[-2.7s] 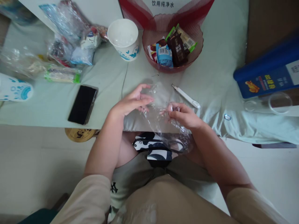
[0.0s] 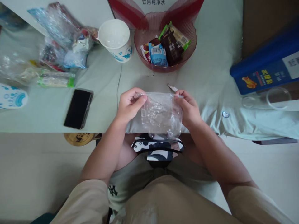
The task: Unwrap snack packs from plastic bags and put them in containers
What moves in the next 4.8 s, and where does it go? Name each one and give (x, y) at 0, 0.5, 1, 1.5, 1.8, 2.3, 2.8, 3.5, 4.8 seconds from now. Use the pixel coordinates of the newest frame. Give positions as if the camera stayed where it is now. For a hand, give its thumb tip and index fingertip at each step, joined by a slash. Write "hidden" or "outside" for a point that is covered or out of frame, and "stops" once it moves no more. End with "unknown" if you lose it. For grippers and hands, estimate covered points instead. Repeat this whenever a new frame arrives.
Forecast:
clear plastic bag: (161, 114) (162, 104) (157, 96) (158, 97) (160, 101) (159, 100) (158, 100) (169, 92) (159, 105)
left hand: (149, 95)/(145, 98) (149, 90)/(148, 91) (149, 91)/(146, 90) (151, 94)/(149, 94) (147, 96)/(144, 94) (143, 94)/(142, 95) (137, 89)/(143, 96) (144, 89)/(141, 91) (159, 102)/(157, 104)
right hand: (172, 95)/(174, 100) (167, 98)/(172, 100) (166, 99)/(170, 99) (166, 98)/(166, 99) (175, 96)/(176, 96) (168, 99)/(172, 91) (180, 90)/(175, 91) (173, 100)/(175, 101) (160, 106)/(162, 107)

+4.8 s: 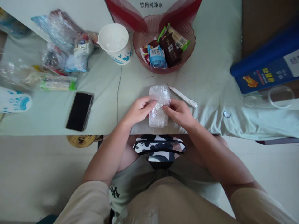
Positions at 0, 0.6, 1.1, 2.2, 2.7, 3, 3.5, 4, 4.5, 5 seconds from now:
clear plastic bag: (159, 106) (162, 111) (164, 106) (91, 39) hidden hidden hidden hidden hidden (221, 43)
white paper cup with blue pattern: (115, 44) (115, 44) (115, 44) (115, 44) (115, 44) (115, 44) (127, 47) (119, 41) outside (224, 31)
left hand: (159, 103)/(157, 105) (152, 98)/(157, 105) (162, 109)/(161, 105) (100, 56)/(87, 48) (115, 47)/(117, 34) unknown
right hand: (160, 107)/(162, 108) (166, 101)/(168, 107) (164, 102)/(169, 93) (162, 103)/(164, 109) (159, 106)/(161, 113) (158, 101)/(161, 110) (156, 104)/(160, 112) (159, 98)/(164, 106) (191, 82)/(193, 83) (215, 73)/(213, 74)

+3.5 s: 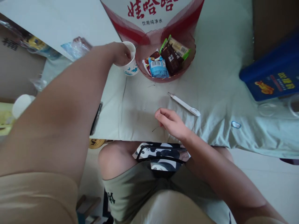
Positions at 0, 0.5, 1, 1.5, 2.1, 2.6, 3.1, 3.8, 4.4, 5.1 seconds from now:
white paper cup with blue pattern: (129, 61) (124, 56) (163, 4) (233, 33) outside stops
white paper cup with blue pattern: hidden hidden hidden hidden hidden hidden hidden (5, 116) (20, 108) (97, 68)
left hand: (128, 67)/(127, 64) (130, 67)/(122, 63) (159, 52)/(163, 41) (233, 54)/(235, 62) (205, 85)/(206, 83) (200, 94)/(203, 92) (192, 96)/(196, 94) (67, 100)/(63, 96) (39, 107)/(28, 108) (106, 86)/(111, 83)
right hand: (153, 114)/(158, 122) (157, 108)/(163, 115) (189, 92)/(193, 92) (221, 79)/(219, 80) (205, 76)/(200, 89) (199, 91)/(198, 93) unknown

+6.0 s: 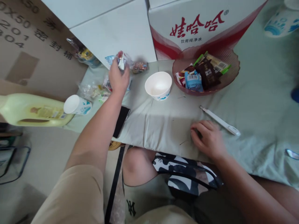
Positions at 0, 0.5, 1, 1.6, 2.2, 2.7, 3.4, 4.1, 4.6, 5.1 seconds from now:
clear plastic bag: (122, 62) (182, 120) (183, 109) (182, 110) (177, 103) (186, 114) (190, 121) (196, 119) (187, 125) (186, 131)
white and red snack pack: (122, 63) (181, 120) (182, 108) (181, 109) (175, 103) (185, 114) (189, 123) (191, 119) (193, 122) (188, 124)
white utility knife: (221, 121) (218, 117) (220, 111) (207, 116) (199, 116) (220, 114) (217, 113) stops
left hand: (131, 64)/(122, 59) (182, 119)/(180, 109) (185, 116)/(177, 99) (185, 118)/(173, 104) (183, 113)/(170, 96) (190, 123)/(177, 105) (185, 116)/(177, 113) (173, 116)/(176, 110) (173, 132)/(174, 135) (179, 129)/(179, 118)
right hand: (191, 129)/(189, 131) (224, 126)/(228, 117) (226, 117)/(222, 115) (217, 122)/(220, 122) (206, 124)/(207, 123) (226, 122)/(226, 118) (207, 131)/(203, 116) (226, 126)/(217, 121) (219, 140)/(213, 142) (204, 136)/(199, 135)

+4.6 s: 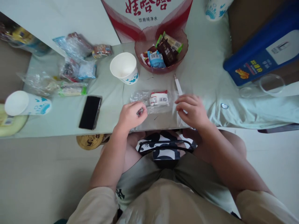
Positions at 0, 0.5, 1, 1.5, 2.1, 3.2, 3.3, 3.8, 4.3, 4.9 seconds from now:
clear plastic bag: (154, 101) (157, 108) (153, 110) (159, 98) (154, 103) (154, 108) (155, 107) (153, 109) (145, 108) (150, 103)
white and red snack pack: (159, 98) (157, 102) (159, 105) (166, 96) (168, 98) (142, 49) (144, 52) (151, 28) (146, 40) (146, 40)
left hand: (144, 110)/(145, 112) (151, 108)/(149, 99) (152, 99)/(153, 101) (141, 85)/(143, 84) (151, 88)/(150, 94) (146, 90)/(141, 94) (147, 91)/(142, 95) (149, 90)/(142, 95) (143, 88)/(141, 94) (136, 83)/(137, 89)
right hand: (179, 108)/(176, 111) (170, 109)/(168, 110) (162, 110)/(158, 98) (171, 100)/(172, 92) (162, 105)/(161, 92) (143, 60)/(143, 46) (141, 64)/(140, 50) (145, 31)/(147, 23) (156, 43)/(159, 37) (168, 118)/(163, 95)

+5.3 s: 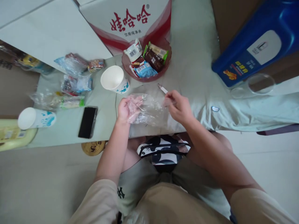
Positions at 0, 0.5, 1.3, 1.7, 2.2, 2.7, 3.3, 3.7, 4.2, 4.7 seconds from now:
clear plastic bag: (147, 110) (151, 101) (149, 104) (151, 103) (151, 101) (162, 129) (151, 111) (148, 108) (149, 106) (150, 111)
left hand: (132, 97)/(132, 100) (138, 103)/(132, 95) (128, 96)/(126, 96) (119, 93)/(119, 96) (128, 98)/(124, 91) (139, 106)/(139, 98) (133, 90)/(141, 91) (145, 102)/(145, 98) (144, 103)/(144, 100) (137, 97)/(138, 103)
right hand: (165, 100)/(164, 101) (171, 86)/(175, 81) (170, 88)/(174, 90) (190, 82)/(181, 89) (173, 95)/(180, 84) (156, 105)/(157, 100) (155, 110)/(156, 100) (153, 111)/(154, 108) (156, 99)/(156, 103) (159, 103)/(158, 105)

